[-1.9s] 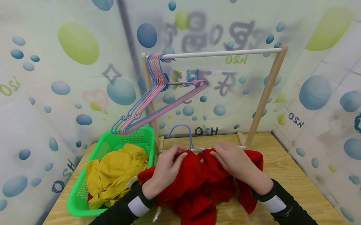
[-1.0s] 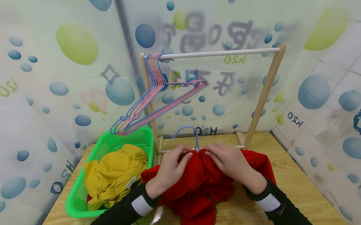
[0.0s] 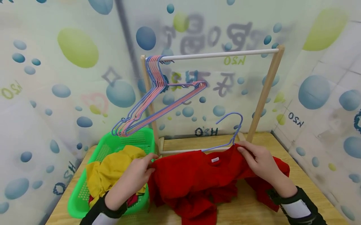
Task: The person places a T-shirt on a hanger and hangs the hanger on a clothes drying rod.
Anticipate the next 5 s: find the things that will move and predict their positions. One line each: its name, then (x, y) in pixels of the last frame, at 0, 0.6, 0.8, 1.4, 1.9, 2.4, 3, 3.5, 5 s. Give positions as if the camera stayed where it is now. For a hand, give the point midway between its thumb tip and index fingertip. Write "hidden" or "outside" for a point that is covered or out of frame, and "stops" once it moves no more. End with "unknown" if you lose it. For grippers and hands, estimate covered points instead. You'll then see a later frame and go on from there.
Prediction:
blue wire hanger: (232, 143) (242, 138) (237, 138) (210, 146) (205, 145) (195, 141) (190, 137) (194, 140) (200, 145)
left hand: (162, 163) (168, 165) (161, 153) (183, 160) (179, 161) (173, 157) (170, 155) (172, 157) (184, 155)
right hand: (240, 148) (249, 143) (245, 144) (221, 151) (226, 151) (251, 150) (279, 144) (272, 149) (237, 153)

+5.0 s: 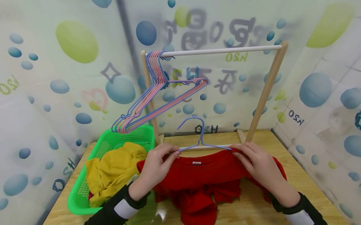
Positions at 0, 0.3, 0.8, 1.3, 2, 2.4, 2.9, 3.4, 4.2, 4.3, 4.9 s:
red T-shirt: (206, 180) (205, 178) (209, 177) (208, 179) (213, 177) (217, 176) (221, 175) (230, 169) (244, 158) (247, 154) (252, 138)
blue wire hanger: (201, 142) (195, 139) (192, 138) (196, 141) (208, 139) (223, 134) (228, 132) (241, 120) (263, 99) (267, 97) (281, 75)
left hand: (185, 153) (180, 151) (178, 149) (181, 150) (172, 149) (161, 148) (163, 151) (171, 159) (187, 163) stops
right hand: (238, 151) (252, 154) (270, 156) (249, 161) (261, 159) (272, 154) (277, 154) (290, 153) (309, 144) (311, 142) (314, 124)

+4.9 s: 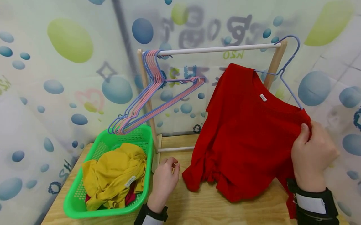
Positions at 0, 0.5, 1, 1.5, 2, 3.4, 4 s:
red T-shirt: (251, 137) (250, 133) (248, 139) (248, 140) (260, 139) stops
blue wire hanger: (280, 73) (274, 67) (266, 76) stops
left hand: (183, 164) (182, 164) (178, 163) (174, 163) (169, 160) (162, 158) (160, 158)
right hand: (313, 123) (308, 106) (303, 110) (299, 111) (250, 102) (145, 107) (152, 106)

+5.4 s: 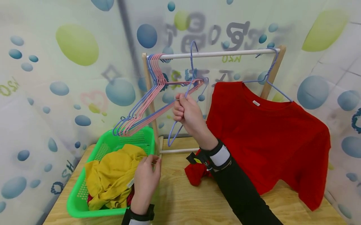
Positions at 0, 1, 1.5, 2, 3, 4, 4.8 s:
blue wire hanger: (190, 89) (207, 132) (206, 146) (203, 145) (209, 145) (213, 146) (221, 141)
yellow T-shirt: (114, 175) (114, 175) (114, 175) (114, 175) (124, 170) (125, 167) (158, 159)
left hand: (165, 159) (164, 159) (158, 159) (137, 165) (126, 178) (113, 165) (138, 151)
right hand: (183, 96) (208, 145) (216, 162) (221, 166) (233, 164) (235, 166) (241, 162)

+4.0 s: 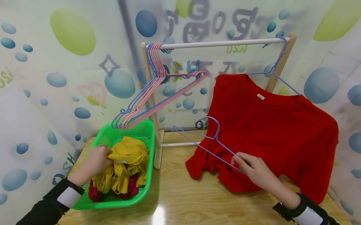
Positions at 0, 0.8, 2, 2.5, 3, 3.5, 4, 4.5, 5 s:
blue wire hanger: (215, 141) (223, 136) (233, 135) (234, 135) (235, 134) (235, 135) (235, 134) (241, 134) (253, 133)
yellow T-shirt: (124, 164) (157, 160) (206, 186) (208, 190) (208, 189) (207, 188) (205, 186) (200, 187) (197, 186)
left hand: (113, 160) (138, 147) (200, 154) (206, 169) (198, 189) (199, 196) (190, 175) (177, 155) (178, 143)
right hand: (238, 162) (244, 158) (253, 158) (253, 159) (254, 159) (254, 159) (255, 159) (259, 159) (269, 160)

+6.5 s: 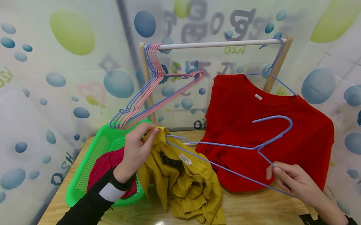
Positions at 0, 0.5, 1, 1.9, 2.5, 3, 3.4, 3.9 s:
blue wire hanger: (256, 151) (253, 151) (248, 152) (240, 152) (235, 151) (233, 150) (231, 151) (227, 151)
yellow T-shirt: (183, 178) (180, 180) (181, 183) (183, 185) (184, 186) stops
left hand: (163, 131) (162, 134) (166, 138) (176, 146) (181, 153) (184, 151) (187, 151) (191, 151)
right hand: (277, 174) (273, 174) (268, 174) (262, 172) (260, 168) (258, 168) (255, 169) (252, 168)

